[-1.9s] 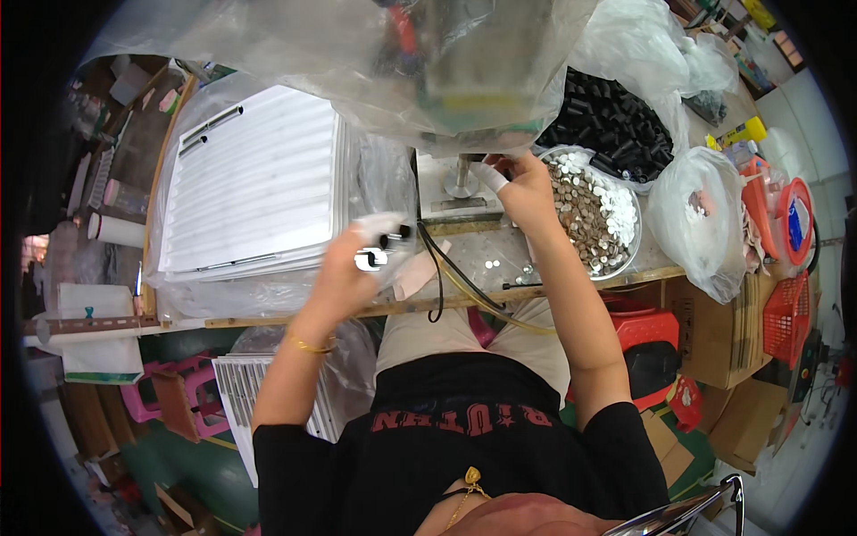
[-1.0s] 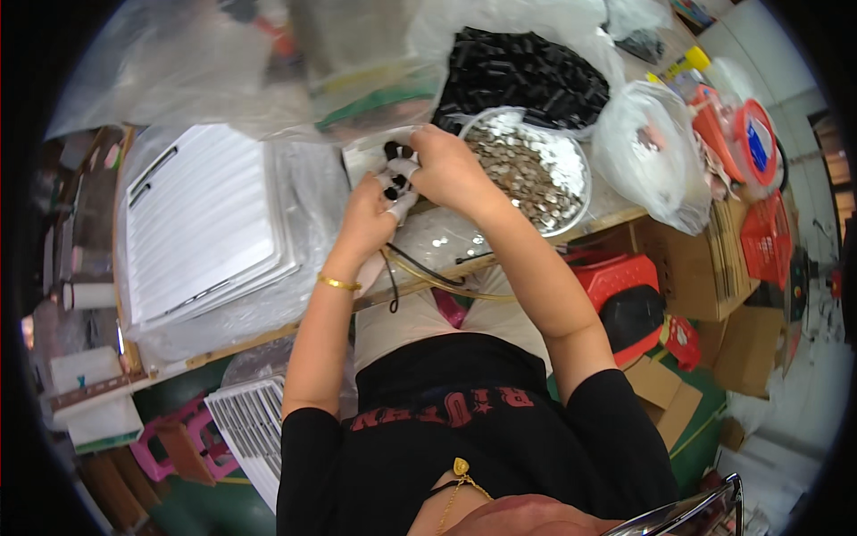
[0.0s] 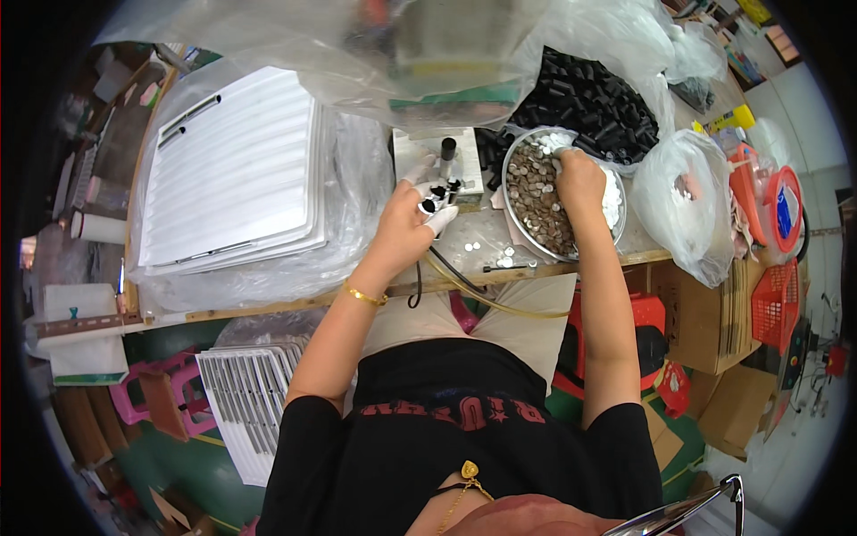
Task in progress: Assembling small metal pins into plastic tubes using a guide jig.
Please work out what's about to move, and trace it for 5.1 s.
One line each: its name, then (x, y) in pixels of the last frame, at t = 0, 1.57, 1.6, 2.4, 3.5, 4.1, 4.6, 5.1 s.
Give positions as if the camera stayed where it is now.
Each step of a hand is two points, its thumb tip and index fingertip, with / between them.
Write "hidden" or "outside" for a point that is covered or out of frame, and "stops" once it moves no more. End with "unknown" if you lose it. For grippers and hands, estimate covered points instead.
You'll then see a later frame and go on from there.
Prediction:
bunch of silver tubes: (439, 197) (416, 206) (417, 206) (393, 215) (389, 177) (414, 211) (367, 241) (356, 225)
black plastic sleeve: hidden hidden hidden hidden (504, 130) (505, 125) (450, 127) (445, 144)
silver metal tube: hidden hidden hidden (471, 142) (437, 149) (446, 183) hidden hidden
left hand: (455, 213)/(452, 188) (433, 196)/(431, 187) (432, 195)/(430, 187) (408, 189)/(416, 187) (418, 168)/(406, 148) (435, 178)/(428, 156) (354, 251)/(367, 221) (382, 220)/(377, 203)
right hand: (565, 164)/(561, 160) (454, 147)/(453, 140) (454, 146)/(454, 139) (462, 162)/(463, 140) (501, 139)/(502, 124) (493, 134)/(494, 117) (433, 141)/(435, 108) (573, 156)/(575, 147)

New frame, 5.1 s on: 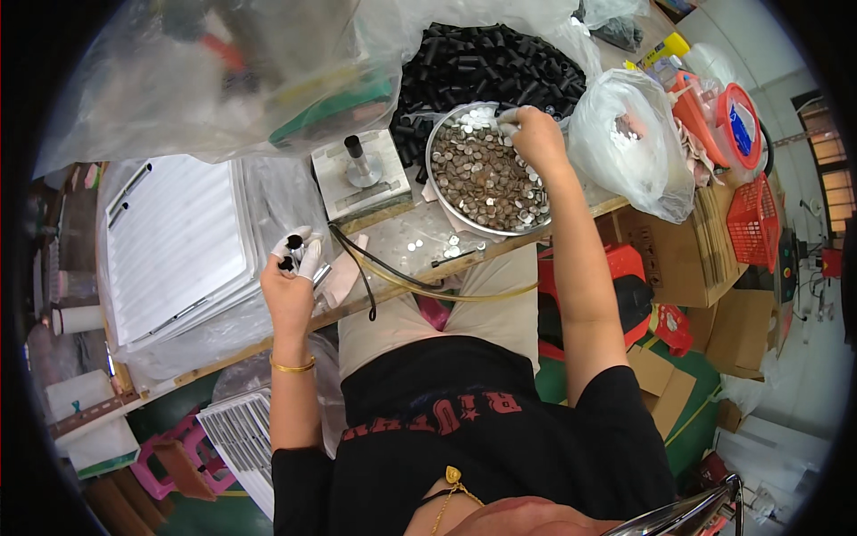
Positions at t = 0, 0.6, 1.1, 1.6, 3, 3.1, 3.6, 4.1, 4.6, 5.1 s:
bunch of silver tubes: (296, 256) (325, 244) (325, 249) (339, 203) (338, 242) (337, 244) (341, 205) hidden hidden hidden
silver metal tube: hidden hidden hidden hidden hidden hidden (404, 145) (349, 150) (349, 155) (356, 163)
left hand: (318, 244)/(311, 229) (353, 234)/(347, 217) (353, 238)/(347, 222) (356, 198)/(338, 178) (316, 198)/(342, 193) (312, 194)/(344, 186) (371, 193)/(352, 186) (380, 195)/(358, 193) (376, 183)/(349, 182) (378, 186)/(348, 181)
right hand: (499, 126)/(499, 117) (512, 131)/(508, 129) (504, 131)/(496, 124) (507, 129)/(506, 129) (375, 164)/(369, 146) (374, 173)/(365, 152) (381, 172)/(393, 147) (353, 171)/(362, 146) (375, 175)/(374, 144) (507, 111)/(502, 105)

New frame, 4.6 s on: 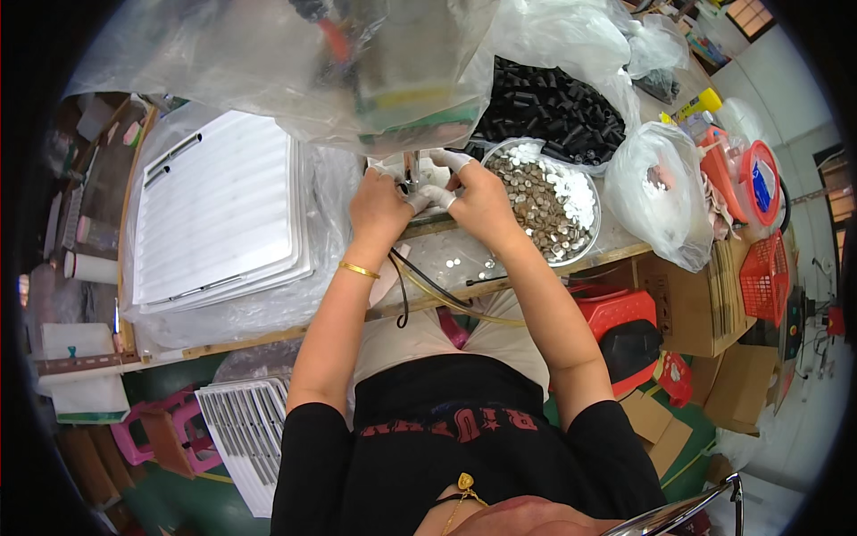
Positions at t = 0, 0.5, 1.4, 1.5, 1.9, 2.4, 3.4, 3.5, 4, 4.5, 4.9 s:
black plastic sleeve: hidden hidden (436, 175) (430, 168) (413, 167) stops
silver metal tube: (410, 166) (416, 175) (361, 259) hidden hidden hidden hidden hidden hidden hidden hidden
silver metal tube: hidden hidden hidden hidden (374, 243) (390, 261) (412, 204) (409, 201) (385, 198) (380, 191) (368, 192)
left hand: (428, 198)/(401, 191) (428, 201)/(401, 191) (363, 265)/(353, 246) (371, 256)/(357, 236) (406, 251)/(388, 215) (395, 243)/(399, 226) (432, 205)/(403, 197) (433, 205)/(401, 202) (409, 185)/(404, 168) (405, 177)/(403, 163) (390, 176)/(389, 176)
right hand: (431, 189)/(434, 161) (554, 150)/(550, 144) (432, 181)/(432, 152) (422, 178)/(425, 156) (405, 184)/(414, 159) (553, 183)/(553, 179) (545, 177)/(543, 170) (534, 170)/(534, 162) (454, 188)/(427, 168) (431, 181)/(422, 165) (436, 190)/(420, 169)

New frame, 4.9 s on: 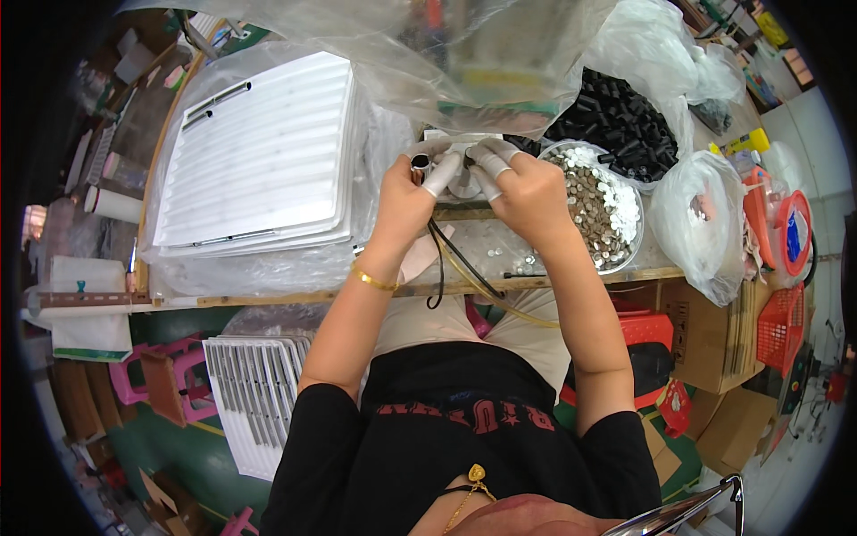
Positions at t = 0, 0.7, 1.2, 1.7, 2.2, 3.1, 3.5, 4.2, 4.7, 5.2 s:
black plastic sleeve: hidden hidden hidden hidden (606, 157) (528, 157) (462, 147) (465, 155) stops
silver metal tube: (419, 167) (505, 158) (487, 148) (469, 154) (461, 163) (400, 236) hidden hidden hidden hidden
left hand: (446, 155)/(442, 154) (476, 198)/(450, 166) (475, 203)/(456, 170) (472, 187)/(453, 159) (472, 178)/(446, 157) (408, 239)/(400, 215) (459, 190)/(443, 169) (465, 188)/(444, 171) stops
right hand: (490, 177)/(478, 153) (494, 173)/(500, 150) (490, 170)/(486, 149) (480, 181)/(484, 151) (613, 161)/(609, 148) (520, 173)/(523, 153) (456, 160)/(457, 144) (570, 164)/(575, 159) (571, 169)/(572, 163) (519, 164)/(522, 158)

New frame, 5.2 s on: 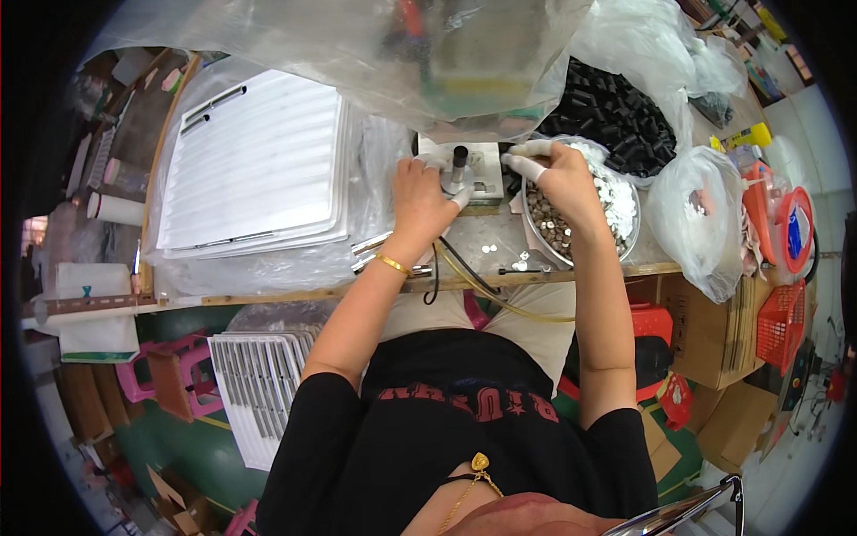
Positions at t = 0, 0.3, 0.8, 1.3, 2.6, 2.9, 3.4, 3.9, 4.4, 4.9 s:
bunch of silver tubes with black tips: (210, 107) (210, 107) (210, 107) (208, 108) (233, 85) (415, 249) (455, 260) (463, 189) (467, 192) (468, 204)
silver metal tube: hidden hidden hidden hidden hidden hidden hidden (534, 136) (492, 144) (478, 154)
left hand: (467, 188)/(444, 171) (471, 191)/(452, 172) (464, 190)/(441, 168) (212, 117)/(215, 110) (248, 98)/(246, 95) (440, 260)/(446, 242) (475, 261)/(479, 254) (464, 198)/(444, 188) (459, 200)/(452, 176) (459, 204)/(455, 190)
right hand: (516, 162)/(519, 155) (475, 150)/(472, 130) (465, 141)/(463, 129) (583, 207)/(581, 197) (548, 228)/(552, 210) (464, 250)/(439, 227) (493, 260)/(475, 237) (506, 147)/(509, 138) (481, 149)/(487, 138) (468, 180)/(483, 162)

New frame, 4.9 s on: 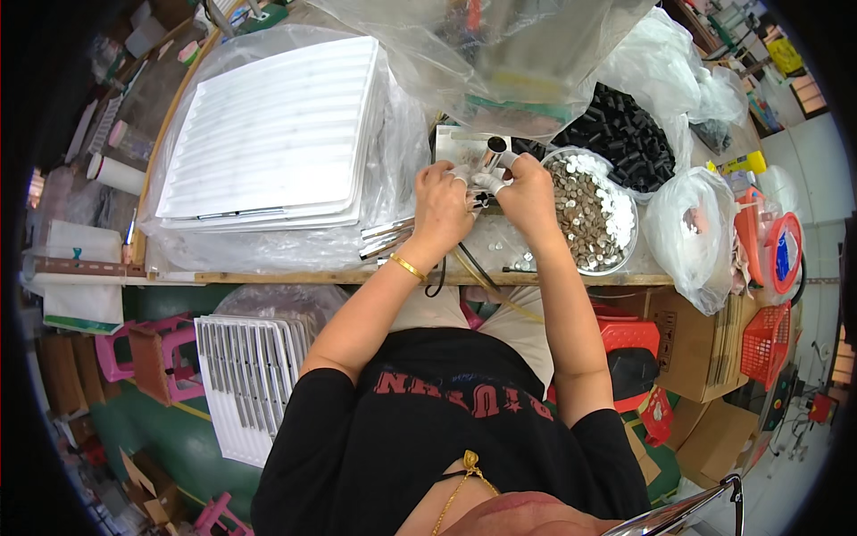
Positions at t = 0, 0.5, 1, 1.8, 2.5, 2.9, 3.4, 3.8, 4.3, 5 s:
bunch of silver tubes with black tips: (478, 201) (464, 204) (472, 190) (378, 244) (465, 169) (473, 181) (443, 186) (439, 211) (441, 217) (442, 205)
black plastic sleeve: hidden hidden hidden hidden (538, 148) (508, 154) (479, 151) stops
left hand: (468, 201)/(465, 187) (453, 209)/(449, 193) (492, 168)/(479, 157) (357, 251)/(367, 234) (467, 179)/(451, 169) (466, 189)/(462, 173) (440, 193)/(436, 180) (456, 214)/(442, 209) (459, 221)/(447, 218) (459, 208)/(450, 200)
right hand: (480, 178)/(495, 162) (470, 161)/(491, 149) (472, 173)/(480, 156) (537, 145)/(551, 138) (532, 158)/(537, 146) (495, 161)/(500, 143) (553, 170)/(559, 159) (605, 191)/(604, 185) (603, 191)/(598, 188) (599, 188)/(597, 186)

